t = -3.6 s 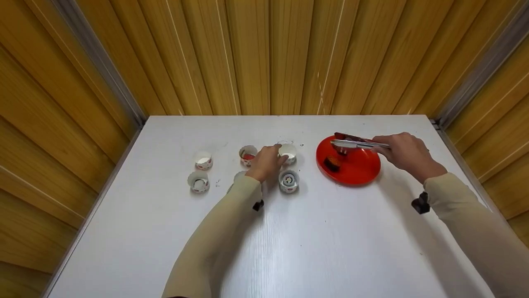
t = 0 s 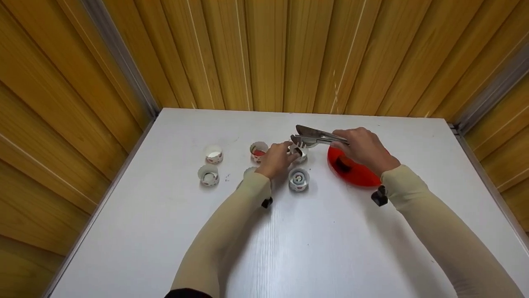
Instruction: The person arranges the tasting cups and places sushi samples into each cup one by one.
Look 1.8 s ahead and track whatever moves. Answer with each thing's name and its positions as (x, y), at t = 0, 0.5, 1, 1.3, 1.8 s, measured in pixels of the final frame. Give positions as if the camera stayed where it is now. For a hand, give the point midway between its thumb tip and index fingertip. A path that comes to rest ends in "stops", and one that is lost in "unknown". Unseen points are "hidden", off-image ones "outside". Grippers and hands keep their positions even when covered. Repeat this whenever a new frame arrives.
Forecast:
metal tongs: (321, 137) (323, 137) (327, 139) (331, 140) (339, 144)
left hand: (301, 152) (300, 152) (300, 152) (299, 149) (284, 145)
right hand: (337, 145) (339, 146) (342, 147) (347, 149) (354, 152)

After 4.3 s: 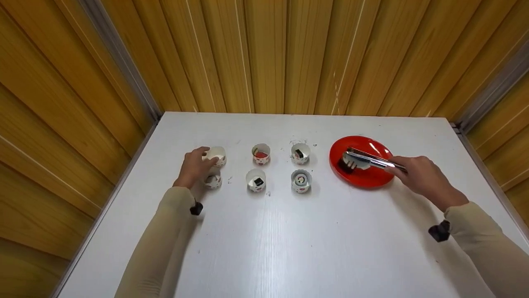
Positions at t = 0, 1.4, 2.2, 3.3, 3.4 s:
metal tongs: (374, 161) (375, 162) (378, 159) (349, 137) (343, 136)
orange-topped seaweed sushi piece: (346, 165) (346, 165) (350, 163) (323, 145) (318, 144)
right hand: (393, 170) (394, 171) (397, 168) (370, 145) (363, 143)

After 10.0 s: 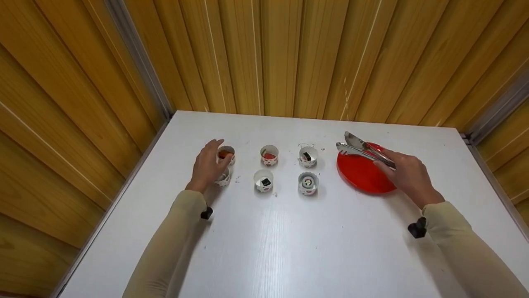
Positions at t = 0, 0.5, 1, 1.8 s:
metal tongs: (367, 151) (384, 161) (393, 171) (395, 178)
right hand: (384, 161) (399, 172) (408, 185) (410, 195)

